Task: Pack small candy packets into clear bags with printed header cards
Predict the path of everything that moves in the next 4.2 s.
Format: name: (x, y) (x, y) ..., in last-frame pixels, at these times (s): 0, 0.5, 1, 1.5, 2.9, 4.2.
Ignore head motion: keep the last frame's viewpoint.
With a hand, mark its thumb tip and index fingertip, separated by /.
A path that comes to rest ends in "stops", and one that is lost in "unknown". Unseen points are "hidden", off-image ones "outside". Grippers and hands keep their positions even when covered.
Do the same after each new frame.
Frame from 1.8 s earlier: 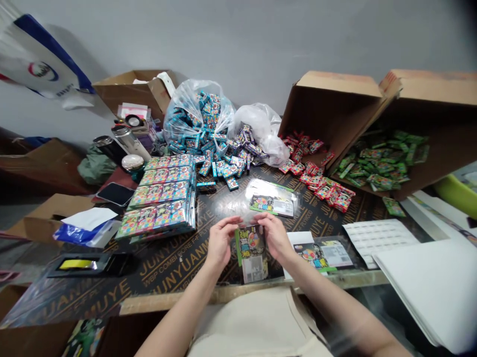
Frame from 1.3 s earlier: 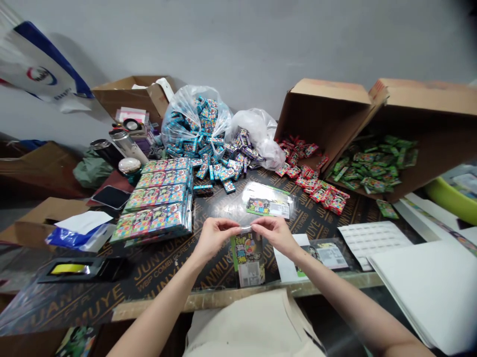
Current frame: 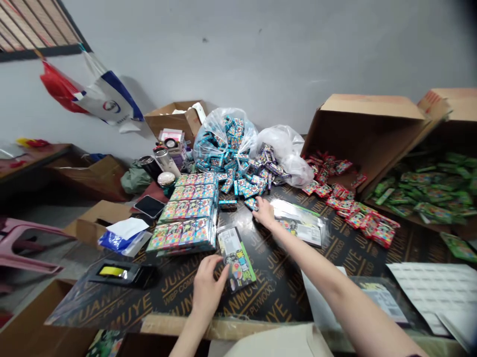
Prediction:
clear bag with printed card: (236, 258) (240, 248) (243, 263) (251, 257) (250, 270) (260, 265)
blue candy packet: (252, 204) (281, 258) (288, 250) (278, 248) hidden hidden
purple candy packet: hidden hidden hidden hidden (249, 212) (284, 261)
left hand: (227, 267)/(224, 260) (245, 265)/(251, 235) (259, 273)/(259, 236) (261, 270)/(256, 232) (253, 211)/(255, 212) (259, 280)/(257, 240)
right hand: (255, 212)/(256, 199) (291, 265)/(281, 239) (283, 269)/(284, 236) (276, 272)/(276, 235) (258, 235)/(256, 213) (286, 287)/(283, 241)

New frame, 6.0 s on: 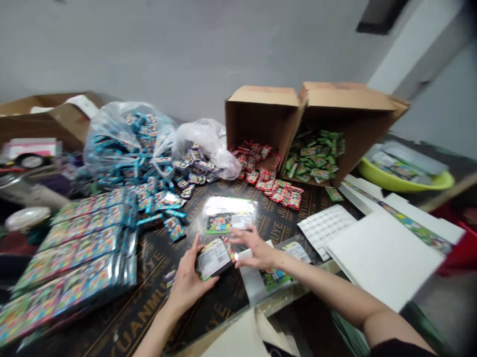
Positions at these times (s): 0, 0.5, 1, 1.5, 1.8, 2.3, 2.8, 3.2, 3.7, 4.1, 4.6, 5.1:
clear bag with printed card: (205, 263) (195, 276) (181, 294) (162, 319) (162, 319) (187, 306) (195, 296) (193, 315) (196, 317) (201, 317) (208, 291) (206, 315)
green candy packet: hidden hidden (287, 178) (217, 271) (216, 277) (220, 284) (193, 250) hidden hidden hidden hidden hidden
white label sheet: (256, 278) (256, 278) (256, 278) (256, 278) (256, 278) (256, 278) (256, 278) (256, 278) (256, 278) (256, 278) (257, 272) (226, 245)
right hand: (237, 269)/(231, 229) (284, 170)/(295, 152) (278, 188)/(288, 165) (227, 305)/(220, 243) (227, 295)/(211, 260) (230, 299)/(212, 264) (205, 238)/(210, 228) (213, 249)/(213, 236) (211, 255)/(212, 254) (214, 269)/(211, 267) (264, 243)/(267, 243) (251, 263)/(249, 251)

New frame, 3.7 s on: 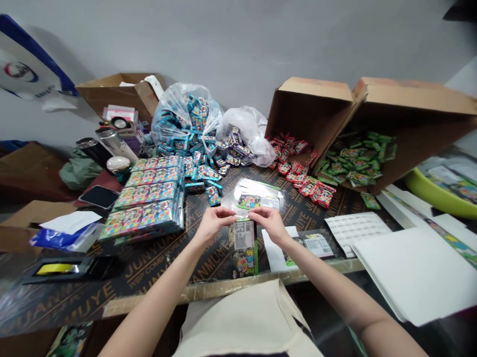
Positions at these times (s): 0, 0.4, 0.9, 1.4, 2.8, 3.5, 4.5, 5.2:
white label sheet: (278, 251) (278, 251) (279, 246) (261, 213) (264, 219) (259, 235) (280, 245) (280, 248)
left hand: (238, 220)/(236, 217) (239, 225)/(237, 229) (232, 220)/(236, 217) (256, 223)/(248, 209) (256, 222)/(252, 221) (249, 226)/(244, 226) (270, 236)/(272, 235) (269, 235)/(271, 236)
right hand: (251, 215)/(250, 215) (253, 225)/(250, 224) (289, 224)/(292, 225) (280, 232)/(281, 222) (277, 225)/(278, 224) (297, 247)/(292, 223) (288, 235)/(286, 223) (281, 232)/(275, 221)

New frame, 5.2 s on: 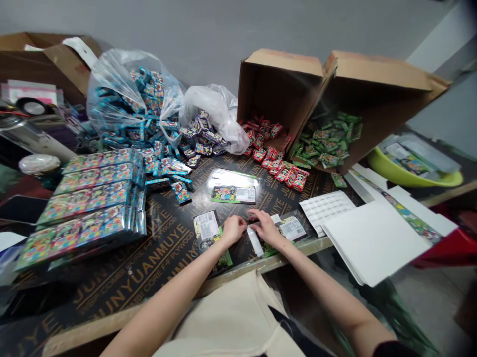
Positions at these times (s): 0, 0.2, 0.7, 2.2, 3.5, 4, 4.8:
clear bag with printed card: (211, 239) (211, 239) (214, 244) (209, 255) (182, 268) (182, 269) (108, 277)
white label sheet: (256, 239) (256, 240) (255, 239) (233, 247) stops
left hand: (245, 227)/(247, 228) (246, 227)/(248, 229) (202, 220)/(204, 214) (210, 227)/(205, 225) (191, 235)/(194, 235) (192, 235)/(189, 232) (144, 279)/(152, 260)
right hand: (256, 224)/(250, 213) (255, 226)/(248, 213) (258, 220)/(259, 202) (206, 219)/(209, 188) (187, 220)/(196, 219) (181, 228)/(195, 227) (237, 205)/(236, 181)

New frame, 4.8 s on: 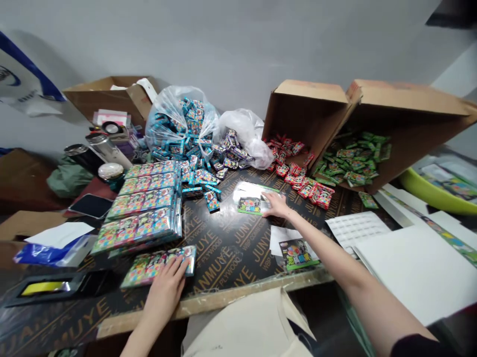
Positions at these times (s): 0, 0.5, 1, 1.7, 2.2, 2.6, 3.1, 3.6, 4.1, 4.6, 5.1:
clear bag with printed card: (158, 268) (139, 270) stops
clear bag with printed card: (257, 205) (257, 200) (234, 208) (229, 258) (228, 253) (225, 242) (242, 245) (245, 257) (244, 259) (225, 253) (205, 261)
blue candy packet: (212, 201) (212, 201) (212, 201) (212, 201) (212, 201) (212, 201) (212, 201) (212, 201) (212, 201) (212, 201) (205, 218)
left hand: (182, 275)/(188, 259) (206, 246)/(206, 236) (213, 220)/(221, 208) (236, 247)/(244, 236) (228, 233)/(235, 234) (223, 227)/(225, 237) (231, 227)/(234, 222) (239, 238)/(238, 231) (239, 237)/(239, 239) (208, 234)/(206, 232) (196, 237)/(199, 234)
right hand: (262, 216)/(261, 193) (266, 194)/(265, 195) (252, 211)/(253, 211) (238, 240)/(246, 233) (238, 225)/(238, 208) (237, 244)/(230, 232) (245, 221)/(243, 217) (251, 226)/(249, 224) (252, 231)/(249, 232) (233, 215)/(232, 192) (209, 231)/(198, 200)

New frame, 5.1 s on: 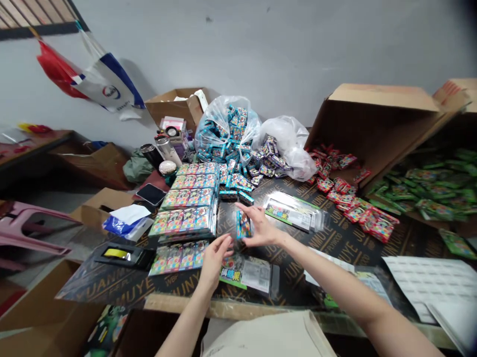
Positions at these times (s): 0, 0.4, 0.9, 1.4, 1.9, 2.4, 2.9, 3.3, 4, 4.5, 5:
clear bag with printed card: (246, 273) (246, 273) (246, 272) (249, 254) (251, 245) (248, 253) (247, 248) (248, 252) (261, 247) (256, 252) (252, 259)
blue candy packet: (243, 224) (272, 244) (288, 251) (289, 252) hidden hidden hidden hidden hidden hidden hidden
purple candy packet: hidden hidden hidden hidden hidden (246, 180) (268, 226) (284, 235) hidden hidden hidden
red candy packet: hidden hidden hidden hidden hidden hidden hidden hidden (369, 208) (358, 203) (300, 238)
left hand: (234, 242)/(235, 239) (269, 238)/(276, 241) (264, 292)/(269, 251) (260, 267)/(258, 228) (260, 261)/(255, 222) (260, 271)/(261, 238) (269, 227)/(265, 237) (264, 262)/(262, 230) (268, 255)/(267, 222) (266, 262)/(269, 235) (289, 245)/(286, 247)
right hand: (245, 238)/(238, 205) (277, 265)/(284, 221) (290, 268)/(294, 230) (293, 268)/(291, 234) (283, 236)/(279, 216) (244, 186)/(249, 185) (268, 232)/(264, 207) (286, 249)/(282, 224) (298, 239)/(301, 214) (344, 204)/(341, 200) (295, 253)/(293, 216)

